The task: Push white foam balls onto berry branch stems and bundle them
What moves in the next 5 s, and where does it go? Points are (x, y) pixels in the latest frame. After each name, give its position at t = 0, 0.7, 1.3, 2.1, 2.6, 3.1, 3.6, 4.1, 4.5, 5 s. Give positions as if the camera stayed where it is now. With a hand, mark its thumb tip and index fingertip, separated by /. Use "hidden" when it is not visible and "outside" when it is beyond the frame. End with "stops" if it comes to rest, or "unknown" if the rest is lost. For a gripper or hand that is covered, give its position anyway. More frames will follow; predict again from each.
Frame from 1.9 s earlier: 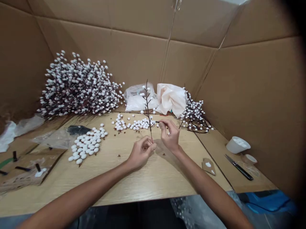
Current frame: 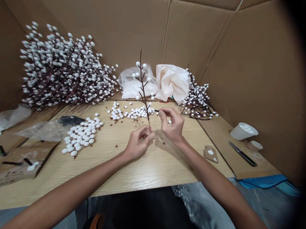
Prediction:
brown branch stem with white foam berries: (144, 93) (143, 93) (147, 95) (161, 99) stops
small black glue applicator stick: (157, 111) (157, 110) (178, 98) (173, 99) stops
left hand: (155, 135)/(153, 135) (155, 134)/(152, 134) (157, 137)/(155, 137) (159, 142)/(158, 142) stops
right hand: (162, 113)/(159, 113) (161, 114)/(159, 112) (182, 102)/(179, 99) (178, 102)/(174, 99) (177, 103)/(173, 100) (177, 102)/(176, 98) (179, 103)/(176, 101) (179, 103)/(175, 101) (180, 104)/(176, 101) (179, 103)/(174, 102)

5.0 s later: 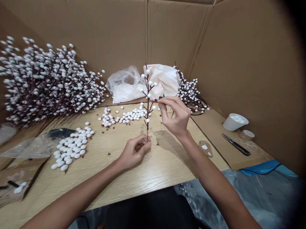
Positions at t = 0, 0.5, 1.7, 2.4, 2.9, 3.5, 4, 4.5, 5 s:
brown branch stem with white foam berries: (148, 101) (146, 102) (144, 102) (143, 100) (174, 93) (200, 100) (203, 101) (205, 101) (205, 102)
small black glue applicator stick: (157, 101) (157, 102) (168, 92) (202, 91) (216, 139) (214, 140) (214, 142) stops
left hand: (151, 145)/(151, 144) (151, 144)/(150, 143) (150, 142)/(149, 141) (150, 140)/(148, 137) (178, 143)/(175, 141) (213, 143)/(208, 142) (213, 146)/(210, 146) stops
right hand: (163, 105)/(157, 103) (162, 105)/(159, 103) (171, 94)/(169, 94) (206, 95)/(205, 91) (222, 141)/(217, 142) (219, 141)/(213, 142) (221, 143)/(214, 144) (220, 142)/(215, 143) (221, 145)/(213, 145)

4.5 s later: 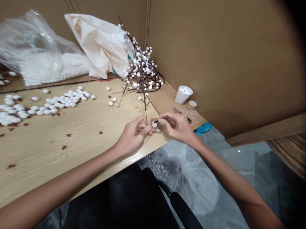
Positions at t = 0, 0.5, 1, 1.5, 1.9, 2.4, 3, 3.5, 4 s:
brown branch stem with white foam berries: (142, 75) (141, 76) (142, 76) (148, 80) stops
right hand: (162, 121)/(158, 122) (163, 123)/(156, 125) (165, 121)/(161, 122) (164, 126)/(158, 128) (166, 124)/(162, 125) (164, 127)/(160, 128) (167, 126)/(162, 128) (167, 123)/(162, 124) (163, 126)/(159, 128)

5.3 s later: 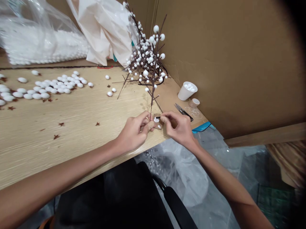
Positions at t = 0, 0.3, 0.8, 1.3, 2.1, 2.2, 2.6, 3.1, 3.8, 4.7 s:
brown branch stem with white foam berries: (154, 69) (155, 69) (147, 54) outside (1, 56) (19, 60) (53, 67) (57, 68) (57, 69) (85, 80)
small black glue applicator stick: (158, 117) (158, 118) (169, 101) (67, 38) outside hidden hidden hidden hidden hidden
left hand: (154, 125)/(154, 124) (155, 124)/(154, 124) (153, 122)/(152, 122) (76, 120)/(81, 120) (35, 132)/(45, 133) (39, 133)/(49, 134) (45, 137)/(59, 136) (45, 137)/(61, 135) (44, 137)/(59, 135) (52, 138)/(64, 136)
right hand: (165, 118)/(161, 120) (163, 120)/(159, 123) (173, 102)/(173, 100) (77, 48)/(86, 43) outside unknown

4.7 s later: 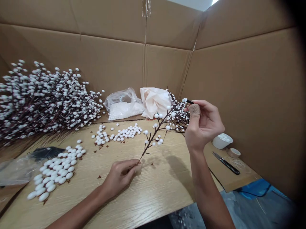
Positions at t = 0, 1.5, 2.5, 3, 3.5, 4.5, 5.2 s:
right hand: (194, 106)/(195, 102) (194, 106)/(194, 103) (192, 104)/(189, 103) (193, 103)/(189, 102) (192, 104)/(188, 103) (194, 102)/(187, 108) (196, 103)/(188, 109)

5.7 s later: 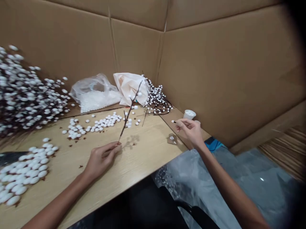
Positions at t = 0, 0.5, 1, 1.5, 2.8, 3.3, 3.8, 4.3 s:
brown branch stem with white foam berries: (130, 111) (130, 112) (114, 109) (107, 104) (88, 103) (76, 86) outside outside
small black glue applicator stick: (175, 122) (181, 145) (179, 148) stops
left hand: (121, 150)/(124, 148) (125, 150)/(125, 148) (121, 148)/(121, 146) (119, 147)/(118, 142) (94, 132)/(100, 130) (96, 110)/(101, 113) (74, 66)/(89, 72) (56, 65)/(73, 75)
right hand: (178, 121)/(177, 123) (184, 144)/(182, 145) (183, 142)/(180, 143) (132, 193)/(128, 189) (97, 131)/(98, 134) (101, 121)/(100, 125) (104, 133)/(98, 134) (94, 121)/(94, 119)

